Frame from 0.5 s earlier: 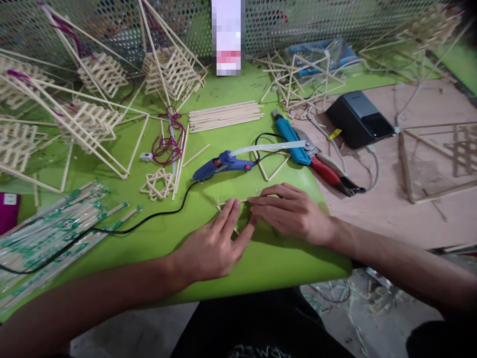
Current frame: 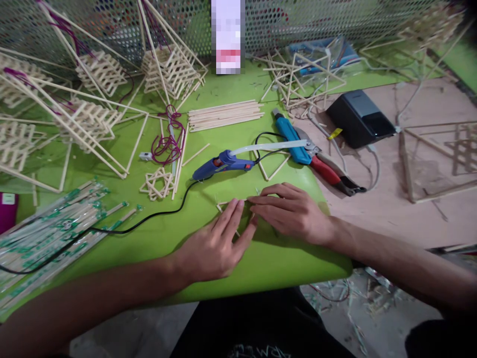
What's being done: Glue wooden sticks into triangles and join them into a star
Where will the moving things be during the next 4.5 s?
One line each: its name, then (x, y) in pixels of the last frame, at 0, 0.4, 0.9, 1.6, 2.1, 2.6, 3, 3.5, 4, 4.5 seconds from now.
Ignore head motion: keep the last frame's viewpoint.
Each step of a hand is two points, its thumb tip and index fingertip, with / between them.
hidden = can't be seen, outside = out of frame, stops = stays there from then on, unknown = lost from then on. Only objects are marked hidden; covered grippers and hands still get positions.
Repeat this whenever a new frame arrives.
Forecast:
wooden stick triangle: (271, 159) (271, 159) (271, 159) (271, 159) (271, 159) (271, 159) (271, 159) (290, 182) (280, 197) (276, 196)
left hand: (241, 245)/(255, 219) (249, 249)/(253, 221) (240, 256)/(243, 235) (222, 248)/(233, 240) (218, 235)/(229, 232) (220, 236)/(231, 233) (207, 182)/(205, 149) (210, 174)/(211, 148) (209, 178)/(214, 163) (215, 174)/(220, 153)
right hand: (261, 211)/(252, 209) (262, 210)/(253, 208) (270, 199)/(266, 195) (284, 182)/(274, 182) (286, 182)/(283, 185) (282, 177)/(278, 176) (282, 176)/(274, 175) (304, 178)/(293, 175) (288, 184)/(283, 183) (282, 187)/(278, 188)

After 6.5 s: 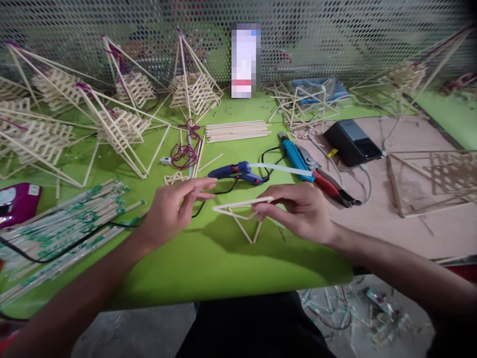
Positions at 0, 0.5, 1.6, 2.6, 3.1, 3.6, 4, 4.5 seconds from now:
blue hot glue gun: (236, 172) (236, 172) (276, 151) (301, 173) (311, 179) (313, 178) (306, 182) (313, 180)
wooden stick triangle: (244, 208) (219, 189) (198, 160) (227, 160) (232, 166) stops
left hand: (204, 192)/(217, 181) (207, 197)/(214, 196) (189, 168)/(195, 172) (232, 172)/(223, 169) (237, 179)/(225, 169) (238, 182)/(227, 170) (238, 184)/(229, 166) (237, 179)/(229, 158)
right hand: (257, 211)/(254, 209) (251, 207)/(249, 196) (265, 164)/(275, 153) (287, 180)/(290, 171) (299, 195)/(298, 172) (294, 187)/(299, 173) (290, 194)/(295, 177) (296, 189)/(299, 173)

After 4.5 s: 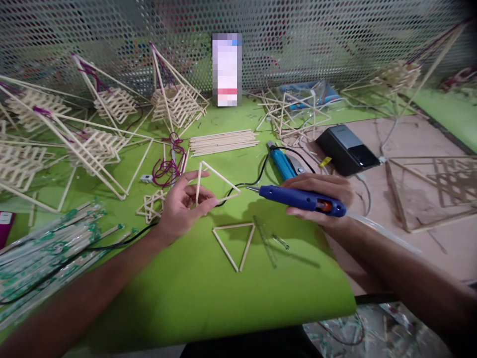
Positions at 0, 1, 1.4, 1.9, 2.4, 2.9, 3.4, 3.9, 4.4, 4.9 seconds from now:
blue hot glue gun: (300, 200) (294, 213) (291, 214) (289, 211) (289, 214) (289, 215) (290, 217) (291, 218) (302, 198) (295, 203)
wooden stick triangle: (212, 188) (214, 188) (216, 190) (215, 188) (215, 188) (215, 188) (216, 189) (216, 188) (221, 200) (234, 226)
left hand: (217, 201)/(208, 177) (218, 202)/(209, 177) (218, 202)/(209, 177) (217, 202)/(209, 177) (217, 202)/(209, 177) (218, 202)/(209, 177) (218, 201)/(209, 177) (218, 202)/(209, 178) (211, 196)/(217, 186) (232, 215)/(237, 213)
right hand: (281, 211)/(284, 193) (277, 222)/(286, 204) (275, 224)/(283, 204) (274, 219)/(284, 202) (273, 222)/(284, 205) (273, 221)/(284, 205) (274, 224)/(284, 207) (275, 226)/(284, 207) (281, 201)/(287, 194) (261, 219)/(276, 209)

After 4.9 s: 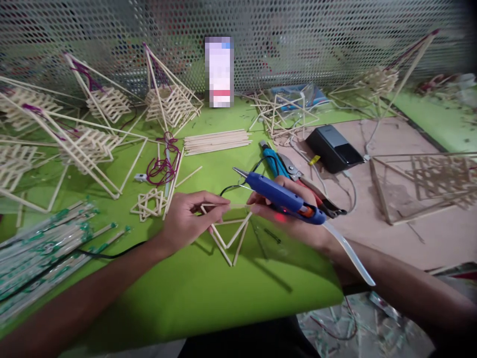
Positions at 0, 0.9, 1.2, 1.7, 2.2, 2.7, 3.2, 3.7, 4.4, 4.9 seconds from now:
blue hot glue gun: (283, 197) (278, 199) (277, 206) (277, 221) (276, 223) (276, 224) (273, 225) (271, 228) (272, 230) (274, 232)
wooden stick triangle: (226, 221) (206, 194) (204, 194) (202, 198) (199, 201) (199, 204) stops
left hand: (224, 211)/(229, 208) (197, 180)/(198, 185) (197, 178)/(196, 184) (198, 180)/(197, 186) (199, 183)/(196, 189) (200, 185)/(200, 191) (200, 185)/(199, 191) (200, 185)/(199, 192) (204, 189)/(201, 194) (199, 186)/(200, 193)
right hand: (252, 213)/(265, 203) (260, 215)/(267, 199) (263, 225)/(265, 202) (265, 244)/(264, 214) (263, 246)/(267, 219) (271, 256)/(264, 221) (267, 256)/(261, 222) (261, 248)/(263, 220) (262, 252)/(264, 221) (261, 253)/(264, 222)

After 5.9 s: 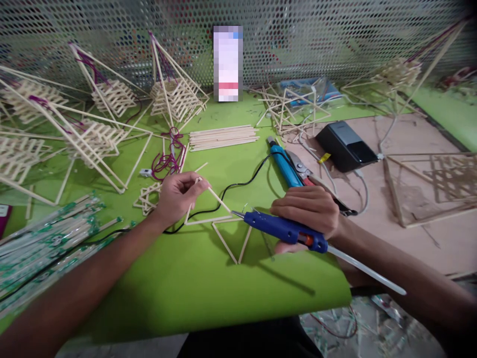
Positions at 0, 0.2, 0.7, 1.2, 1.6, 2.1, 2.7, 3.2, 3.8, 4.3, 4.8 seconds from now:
blue hot glue gun: (284, 229) (283, 233) (283, 233) (292, 217) (285, 226) (286, 221) (278, 197) (281, 198) (298, 182) (298, 185) (302, 183)
wooden stick triangle: (206, 205) (206, 205) (205, 205) (206, 204) (206, 204) (209, 203) (223, 213) (233, 218) (243, 199) (248, 207) (245, 195)
left hand: (210, 186)/(208, 190) (211, 185)/(208, 190) (210, 185)/(207, 190) (212, 185)/(208, 192) (207, 181)/(207, 189) (211, 184)/(208, 192) (225, 196)/(224, 198) (232, 200)/(231, 201) (234, 202)/(230, 205) (236, 208)/(234, 210) (233, 203)/(229, 197)
right hand: (273, 253)/(273, 218) (273, 257)/(272, 222) (273, 256)/(272, 222) (280, 242)/(276, 209) (275, 252)/(275, 219) (282, 231)/(272, 213) (250, 211)/(259, 207) (250, 213)/(262, 206) (259, 195)/(272, 192) (259, 200)/(272, 195) unknown

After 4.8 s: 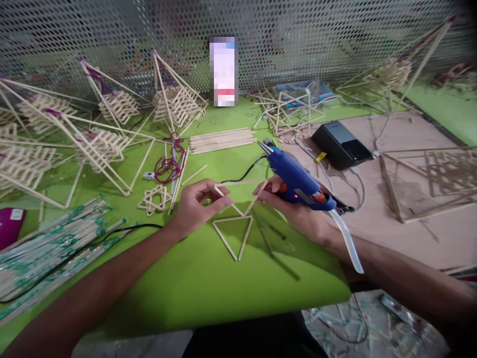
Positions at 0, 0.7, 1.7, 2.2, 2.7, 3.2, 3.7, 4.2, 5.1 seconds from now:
blue hot glue gun: (294, 181) (299, 178) (293, 191) (295, 207) (300, 215) (292, 215) (288, 215) (286, 220) (287, 219)
wooden stick triangle: (242, 194) (234, 196) (222, 208) (209, 203) (210, 206) stops
left hand: (231, 201)/(228, 196) (226, 199)/(226, 194) (219, 195)/(216, 196) (212, 189)/(207, 192) (214, 195)/(208, 195) stops

